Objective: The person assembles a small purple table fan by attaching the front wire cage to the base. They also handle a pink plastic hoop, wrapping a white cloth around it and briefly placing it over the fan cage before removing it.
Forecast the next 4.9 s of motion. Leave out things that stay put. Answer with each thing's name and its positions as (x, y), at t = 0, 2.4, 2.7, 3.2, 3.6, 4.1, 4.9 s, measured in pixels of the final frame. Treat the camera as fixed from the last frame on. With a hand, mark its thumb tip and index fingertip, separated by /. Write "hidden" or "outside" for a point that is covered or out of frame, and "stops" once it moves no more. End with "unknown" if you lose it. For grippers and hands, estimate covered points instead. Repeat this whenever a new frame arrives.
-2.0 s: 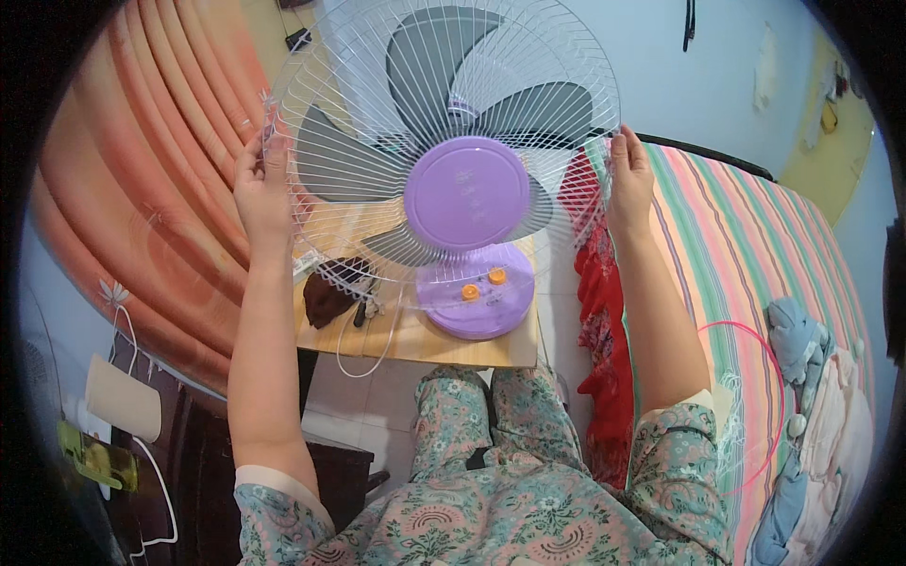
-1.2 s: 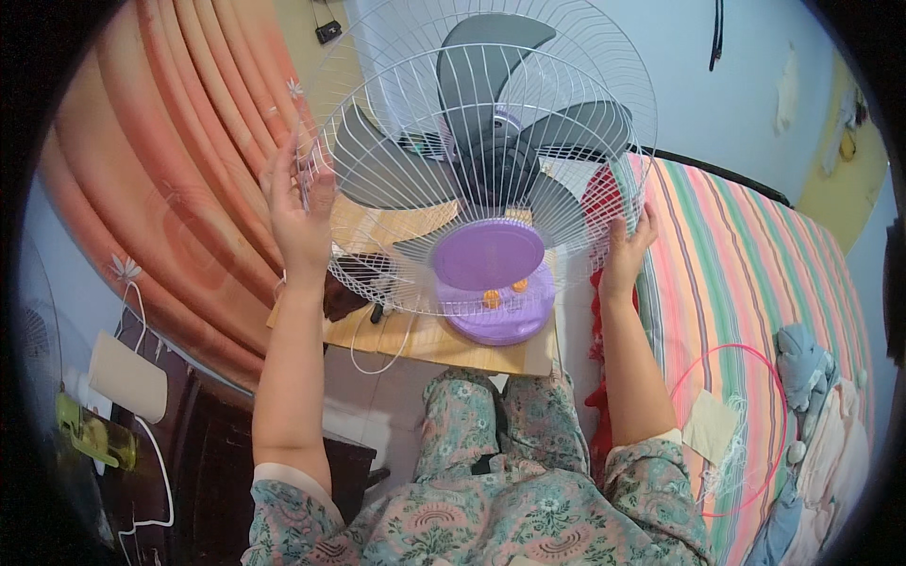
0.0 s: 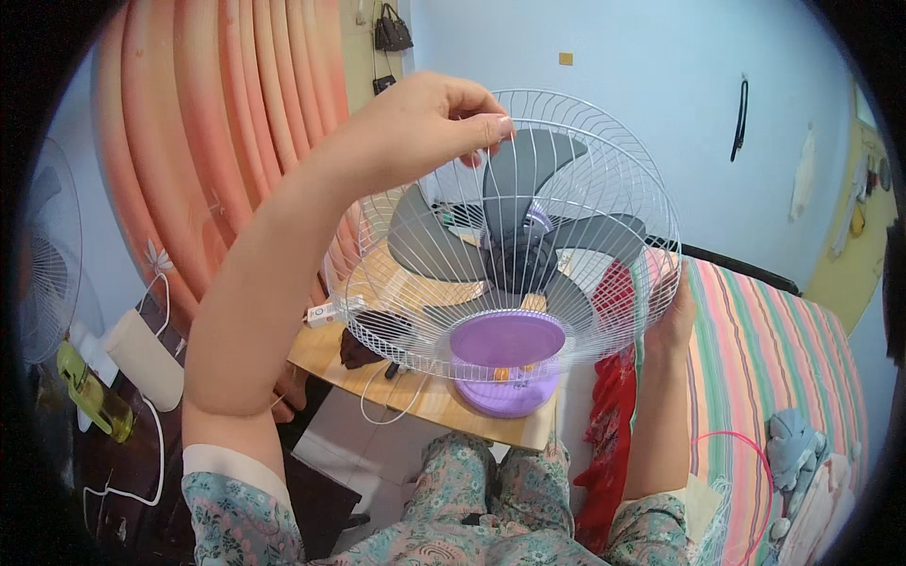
front wire fan cage with purple center: (505, 283) hidden (492, 266) (494, 268) (497, 265) (506, 261) (512, 263)
pink plastic hoop: (715, 502) (711, 437) (673, 338) (576, 316) (550, 239) (523, 283) (515, 286)
right hand: (684, 263)/(660, 252) (806, 360)/(806, 356) (819, 327)/(805, 332) (737, 290)/(720, 293) (694, 231)/(682, 225) (669, 218)/(653, 201) (670, 207)/(650, 203)

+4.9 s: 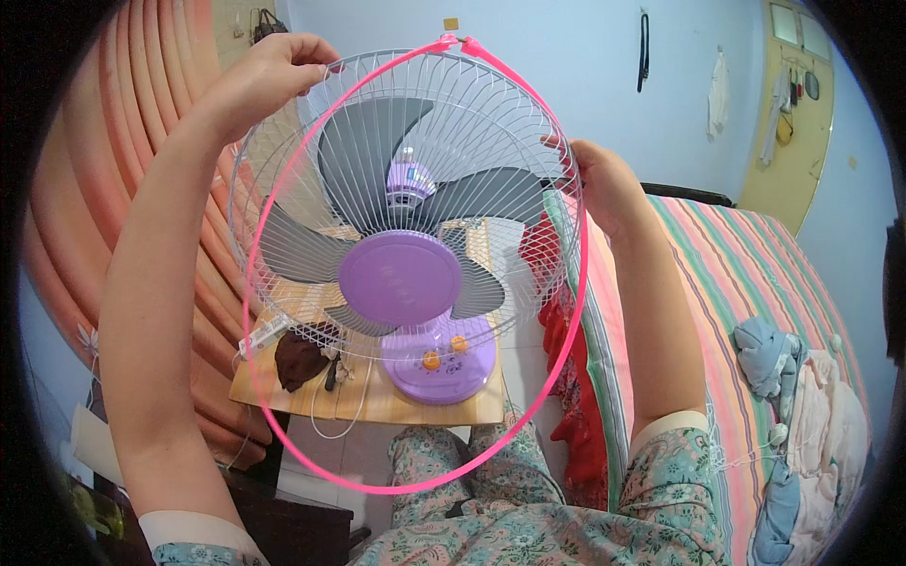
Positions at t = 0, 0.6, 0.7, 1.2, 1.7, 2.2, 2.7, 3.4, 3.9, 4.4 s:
pink plastic hoop: (415, 266) (416, 243) (413, 248) (411, 227) (413, 222) (395, 231) (422, 250) (441, 231) (424, 228) (440, 224)
left hand: (323, 76)/(333, 73) (321, 73)/(334, 68) (322, 72)/(335, 67) (329, 69)/(340, 65) (334, 65)/(346, 62) (330, 61)/(340, 55) (339, 67)/(349, 63) (334, 72)/(345, 68) (352, 67)/(355, 70) (357, 70)/(355, 72)
right hand: (568, 144)/(546, 144) (573, 127)/(547, 139) (555, 132)/(542, 140) (504, 179)/(547, 143) (513, 165)/(546, 140) (559, 119)/(545, 126) (566, 116)/(547, 133) (541, 87)/(543, 97) (463, 53)/(464, 65) (451, 39)/(458, 37)

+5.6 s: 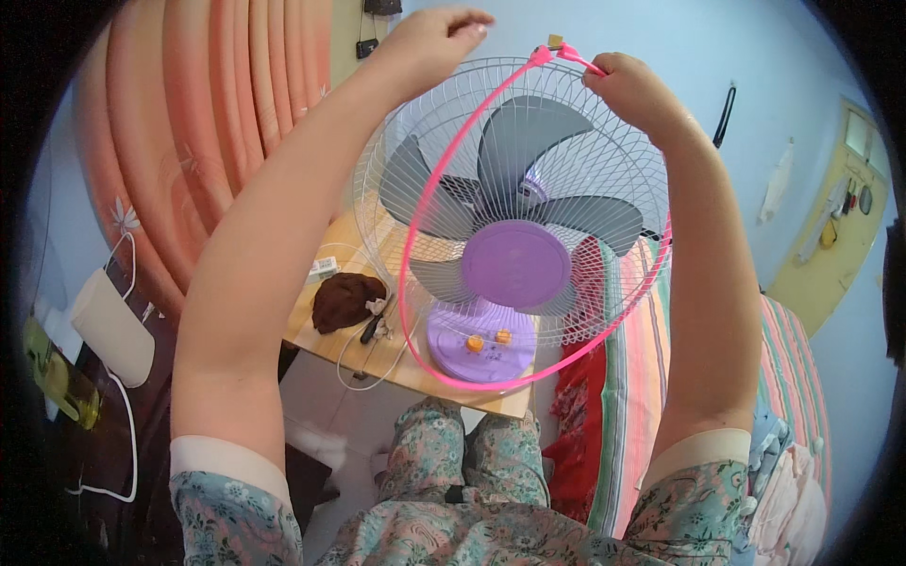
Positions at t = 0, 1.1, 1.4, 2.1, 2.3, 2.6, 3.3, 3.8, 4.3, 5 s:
front wire fan cage with purple center: (517, 235) (529, 235) (519, 233) (525, 231) (513, 229) (521, 230) (522, 233) (520, 230) (552, 227) (555, 221)
pink plastic hoop: (538, 224) (539, 218) (528, 198) (540, 198) (525, 197) (526, 193) (524, 199) (523, 199) (539, 217) (542, 216)
left hand: (487, 34)/(482, 24) (475, 376)/(482, 360) (467, 334)/(470, 328) (474, 325)/(477, 319) (463, 323)/(469, 319) (464, 325)/(471, 319) (468, 324)/(473, 320) (464, 323)/(471, 321) (475, 322)/(479, 320) (470, 319)/(477, 309)
right hand: (591, 75)/(592, 78) (605, 81)/(604, 84) (598, 83)/(598, 87) (609, 87)/(608, 84) (603, 86)/(600, 85) (605, 86)/(607, 84) (597, 69)/(605, 79) (591, 69)/(602, 79) (623, 57)/(620, 45) (634, 55)/(629, 52)

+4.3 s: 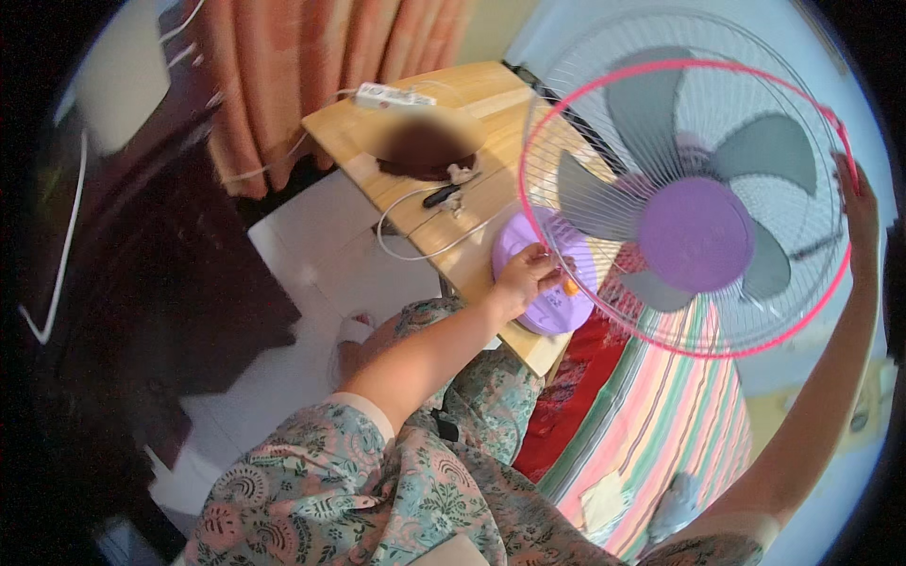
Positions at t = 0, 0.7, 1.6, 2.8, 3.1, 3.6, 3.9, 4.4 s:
front wire fan cage with purple center: (694, 226) (700, 224) (689, 212) (671, 204) (667, 198) (672, 171) (656, 151) (621, 170)
pink plastic hoop: (689, 208) (691, 209) (687, 198) (685, 178) (689, 171) (689, 138) (671, 108) (628, 163)
left hand: (552, 253)/(555, 253) (549, 247)/(561, 242) (543, 234)/(557, 232) (519, 222)/(526, 217) (521, 223)/(524, 212) (542, 200)/(544, 187) (536, 193)/(536, 183) (501, 197)/(505, 196)
right hand: (836, 162)/(834, 148) (843, 170)/(836, 159) (838, 160)/(833, 149) (825, 146)/(822, 150) (824, 147)/(819, 147) (800, 122)/(796, 123) (781, 107)/(780, 104) (760, 127)/(764, 106)

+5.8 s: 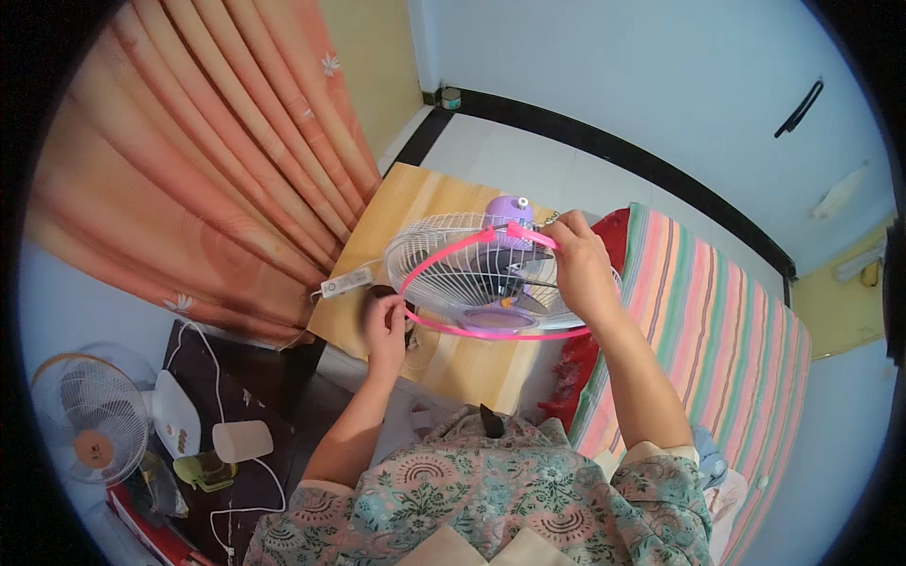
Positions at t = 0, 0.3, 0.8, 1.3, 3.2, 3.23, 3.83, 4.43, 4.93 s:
left hand: (403, 308)/(404, 300) (486, 247)/(483, 223) (492, 240)/(495, 221) (489, 232)/(491, 212) (461, 226)/(467, 222) (461, 226)/(467, 222) (468, 222)/(474, 216) (465, 230)/(467, 227) (465, 222)/(466, 220)
right hand: (557, 244)/(546, 236) (557, 243)/(547, 233) (555, 242)/(545, 232) (554, 240)/(549, 223) (559, 320)/(549, 310) (560, 320)/(550, 310) (573, 312)/(569, 299) (591, 307)/(589, 295) (592, 306)/(589, 299)

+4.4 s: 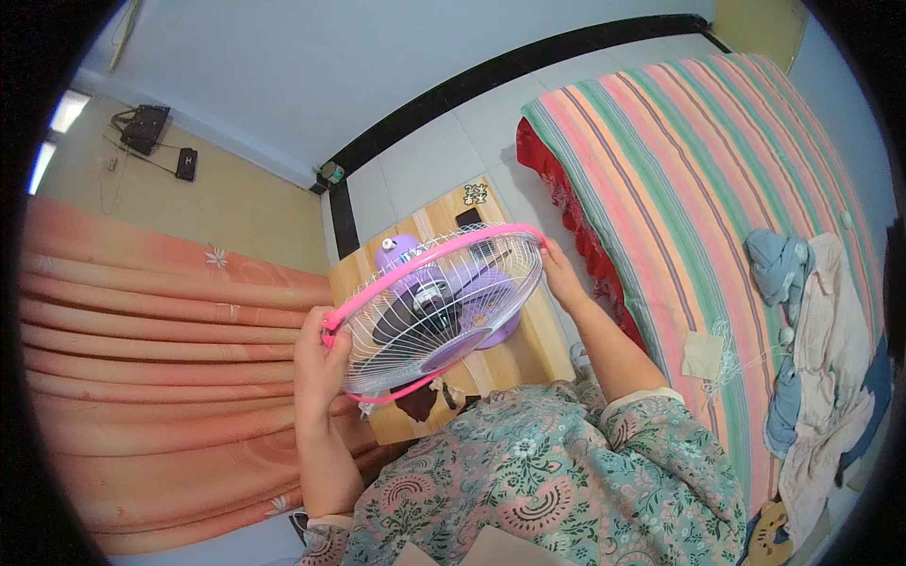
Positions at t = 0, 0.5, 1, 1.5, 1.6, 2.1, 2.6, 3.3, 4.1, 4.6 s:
front wire fan cage with purple center: (443, 324) (443, 326) (443, 326) (442, 326) (442, 326) (442, 325) (445, 324) (433, 330) (411, 344) (416, 345)
pink plastic hoop: (437, 311) (446, 320) (444, 320) (443, 326) (444, 326) (447, 321) (450, 318) (441, 330) (420, 341) (428, 341)
left hand: (346, 329)/(346, 325) (345, 320)/(344, 317) (342, 319)/(341, 318) (350, 320)/(345, 315) (351, 320)/(345, 314) (357, 314)/(349, 307) (354, 314)/(345, 306) (358, 310)/(349, 310) (363, 314)/(353, 309) (364, 316)/(353, 314)
right hand: (542, 249)/(533, 240) (542, 247)/(538, 241) (539, 256)/(538, 238) (539, 248)/(540, 230) (541, 248)/(542, 231) (548, 244)/(546, 233) (548, 237)/(552, 232) (505, 232)/(502, 203) (462, 246)/(449, 236) (464, 254)/(455, 239)

